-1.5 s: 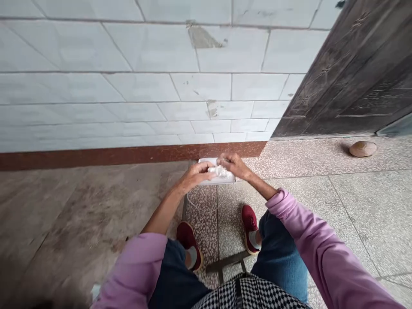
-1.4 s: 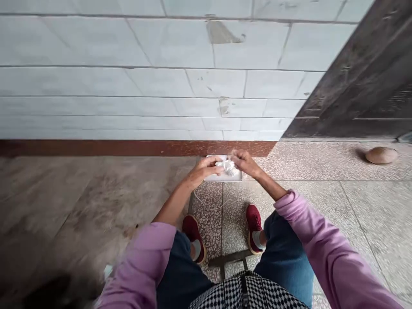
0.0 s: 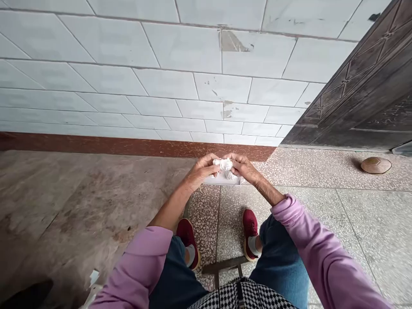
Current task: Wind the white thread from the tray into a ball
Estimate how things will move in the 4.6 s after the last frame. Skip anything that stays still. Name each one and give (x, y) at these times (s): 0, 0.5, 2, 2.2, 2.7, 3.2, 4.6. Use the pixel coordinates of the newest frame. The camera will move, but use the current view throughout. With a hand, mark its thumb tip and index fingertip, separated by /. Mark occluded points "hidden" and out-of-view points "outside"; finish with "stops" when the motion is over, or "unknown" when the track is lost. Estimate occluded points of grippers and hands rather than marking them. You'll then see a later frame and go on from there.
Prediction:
white thread ball: (224, 165) (221, 165) (229, 176) (219, 165) (226, 166) (219, 161) (217, 155)
left hand: (222, 167)/(217, 165) (224, 169)/(221, 162) (226, 182)/(225, 181) (220, 170)/(217, 169) (226, 171)/(224, 169) (223, 165)/(219, 164) (217, 159)/(215, 155)
right hand: (223, 161)/(224, 165) (219, 166)/(225, 171) (229, 165)/(230, 171) (226, 174)/(227, 179) (231, 169)/(233, 176) (224, 171)/(229, 178) (210, 171)/(219, 177)

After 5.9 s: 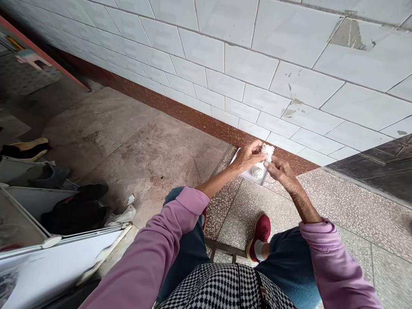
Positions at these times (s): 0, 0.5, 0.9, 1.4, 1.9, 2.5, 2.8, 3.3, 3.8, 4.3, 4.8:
white thread ball: (267, 152) (262, 154) (258, 149) (266, 152) (268, 159) (268, 157) (268, 159) (265, 150) (271, 174) (257, 147) (271, 165)
left hand: (267, 156)/(264, 152) (268, 153)/(264, 155) (261, 152)/(253, 153) (267, 155)/(263, 153) (270, 164)/(266, 159) (274, 162)/(270, 157) (272, 162)/(269, 158) (266, 153)/(261, 148) (267, 177)/(270, 170) (257, 151)/(255, 145) (273, 164)/(271, 159)
right hand: (262, 164)/(264, 166) (260, 160)/(260, 168) (259, 165)/(259, 173) (264, 163)/(263, 171) (274, 158)/(276, 169) (277, 151)/(280, 163) (279, 150)/(278, 160) (257, 161)/(258, 171) (286, 148)/(283, 161) (257, 171)/(258, 178) (272, 158)/(279, 171)

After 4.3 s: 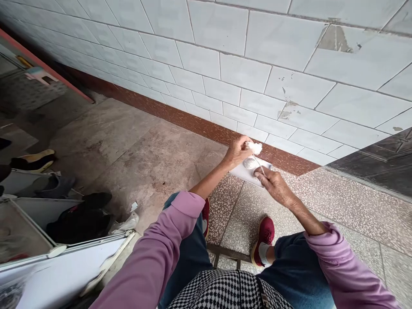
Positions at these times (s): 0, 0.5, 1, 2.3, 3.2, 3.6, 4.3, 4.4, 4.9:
white thread ball: (254, 149) (269, 166) (260, 156) (269, 169) (255, 151) (250, 144) (253, 150) (254, 155) (267, 152)
left hand: (255, 153)/(253, 147) (270, 165)/(269, 159) (264, 161)/(261, 149) (265, 175)/(263, 173) (256, 151)/(253, 154) (251, 145)/(252, 144) (256, 157)/(253, 149) (257, 160)/(254, 152) (266, 158)/(259, 149)
right hand: (255, 172)/(257, 180) (270, 159)/(278, 171) (258, 166)/(261, 175) (269, 160)/(277, 166) (267, 163)/(268, 168) (274, 158)/(268, 163) (249, 171)/(249, 179) (256, 168)/(257, 176) (264, 163)/(264, 172)

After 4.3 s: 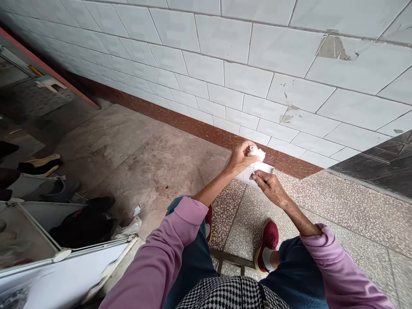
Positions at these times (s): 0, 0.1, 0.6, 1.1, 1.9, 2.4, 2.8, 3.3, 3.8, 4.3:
white thread ball: (257, 154) (258, 158) (270, 156) (276, 163) (273, 163) (264, 160) (265, 157) (273, 168) (258, 151) (268, 158)
left hand: (260, 160)/(256, 152) (260, 163)/(258, 155) (270, 161)/(263, 153) (273, 167)/(267, 159) (272, 167)/(270, 165) (262, 163)/(264, 161) (265, 160)/(264, 157) (271, 174)/(269, 167) (262, 156)/(254, 150) (270, 164)/(267, 153)
right hand: (253, 173)/(253, 182) (260, 170)/(261, 179) (268, 166)/(268, 175) (277, 161)/(281, 170) (271, 166)/(270, 169) (268, 167)/(268, 175) (264, 169)/(266, 178) (277, 160)/(284, 171) (261, 173)/(263, 182) (264, 169)/(265, 176)

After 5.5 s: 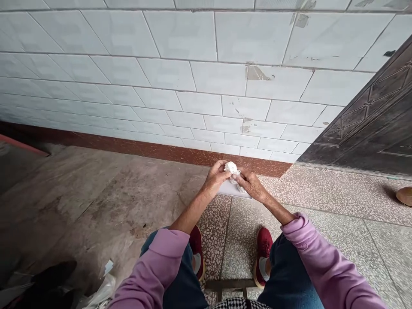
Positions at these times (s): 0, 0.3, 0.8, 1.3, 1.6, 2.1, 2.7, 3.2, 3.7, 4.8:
white thread ball: (231, 169) (231, 171) (216, 171) (224, 165) (235, 176) (228, 175) (225, 171) (233, 170) (231, 176) (232, 174)
left hand: (234, 172)/(229, 164) (236, 174)/(234, 169) (225, 170)/(221, 168) (229, 167)/(224, 163) (237, 178)/(236, 172) (231, 178)/(230, 171) (229, 175)/(226, 168) (229, 172)/(226, 167) (233, 180)/(233, 169) (230, 178)/(230, 169)
right hand: (231, 176)/(231, 174) (231, 177)/(234, 177) (221, 180)/(231, 187) (223, 182)/(230, 190) (238, 161)/(245, 171) (228, 173)/(233, 181) (225, 181)/(231, 190) (229, 176)/(238, 183) (231, 171)/(243, 177) (231, 176)/(238, 183)

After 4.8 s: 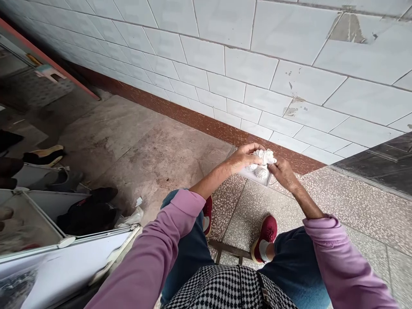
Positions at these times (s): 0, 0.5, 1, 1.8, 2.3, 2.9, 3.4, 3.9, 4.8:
white thread ball: (265, 158) (268, 166) (259, 162) (265, 165) (264, 153) (254, 144) (267, 162) stops
left hand: (263, 162)/(263, 153) (267, 170)/(269, 162) (258, 164)/(261, 156) (264, 167)/(267, 159) (262, 158)/(256, 149) (258, 147)/(257, 141) (267, 168)/(267, 159) (265, 169)/(262, 158) (266, 166)/(264, 157)
right hand: (264, 160)/(267, 169) (277, 156)/(280, 166) (266, 160)/(267, 168) (270, 156)/(280, 166) (262, 159)/(263, 157) (258, 168)/(260, 175) (271, 154)/(278, 165) (268, 156)/(277, 167) (273, 153)/(276, 165)

